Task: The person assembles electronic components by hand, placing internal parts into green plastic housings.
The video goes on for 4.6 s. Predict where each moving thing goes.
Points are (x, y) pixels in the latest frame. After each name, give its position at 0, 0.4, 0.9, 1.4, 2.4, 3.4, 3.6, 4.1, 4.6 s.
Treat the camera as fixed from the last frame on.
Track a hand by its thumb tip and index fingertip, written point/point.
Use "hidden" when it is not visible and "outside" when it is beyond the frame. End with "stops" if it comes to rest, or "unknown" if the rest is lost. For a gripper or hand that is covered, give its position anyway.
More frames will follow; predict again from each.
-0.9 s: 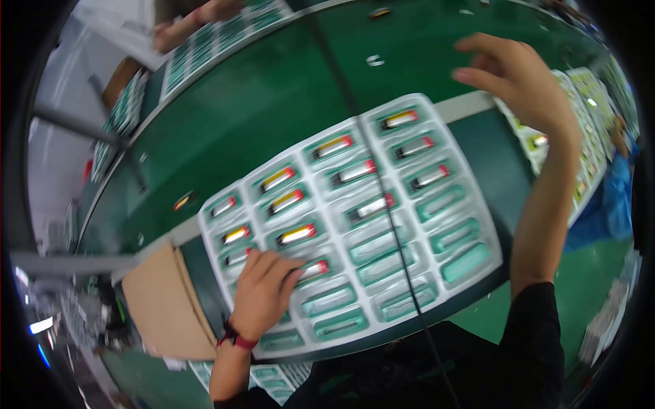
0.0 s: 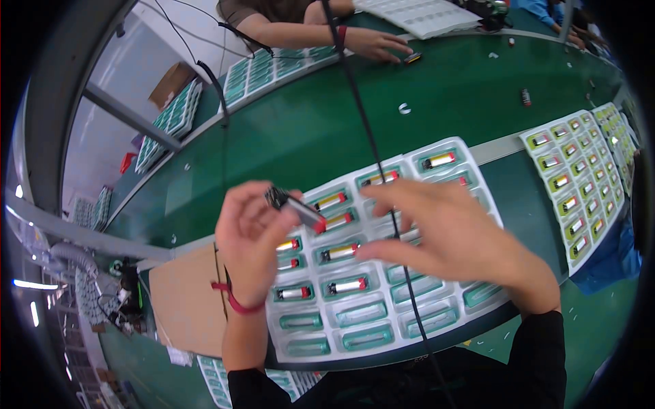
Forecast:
silver battery assembly with red end: (297, 209) (370, 236) (370, 243) (376, 250) (448, 149) (321, 231) (360, 233) (401, 195) (382, 207)
translucent green plastic housing: (408, 272) (408, 272) (408, 272) (408, 272) (408, 272) hidden hidden (338, 261) (341, 237)
left hand: (293, 217)/(269, 186) (332, 254)/(316, 232) (328, 247)/(330, 241) (337, 253)/(334, 248) (345, 231)/(347, 209) (328, 243)/(330, 233) (338, 263)/(350, 234) (349, 284)/(338, 232) (352, 260)/(327, 224)
right hand: (379, 246)/(384, 196) (369, 263)/(399, 278) (374, 252)/(416, 276) (381, 274)/(411, 274) (484, 195)/(466, 202) (350, 267)/(353, 232) (370, 259)/(372, 224) (409, 231)/(404, 181) (388, 229)/(376, 182)

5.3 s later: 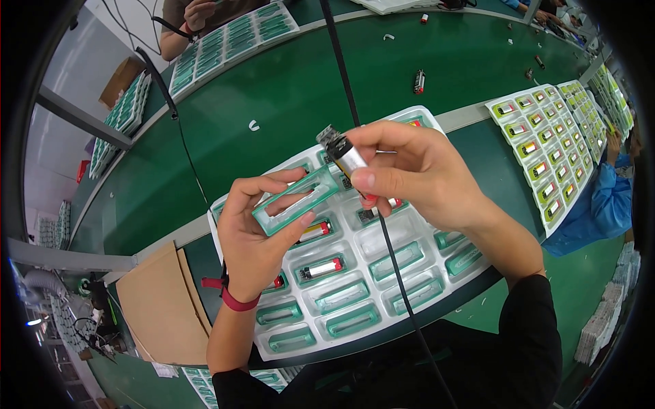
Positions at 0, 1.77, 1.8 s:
silver battery assembly with red end: (349, 164) (309, 211) (309, 209)
translucent green plastic housing: (297, 200) (314, 211) (317, 209)
left hand: (309, 218)/(282, 185) (322, 226)/(290, 209) (322, 225)/(288, 209)
right hand: (355, 182)/(340, 154) (322, 214)/(343, 183) (320, 213)/(343, 181)

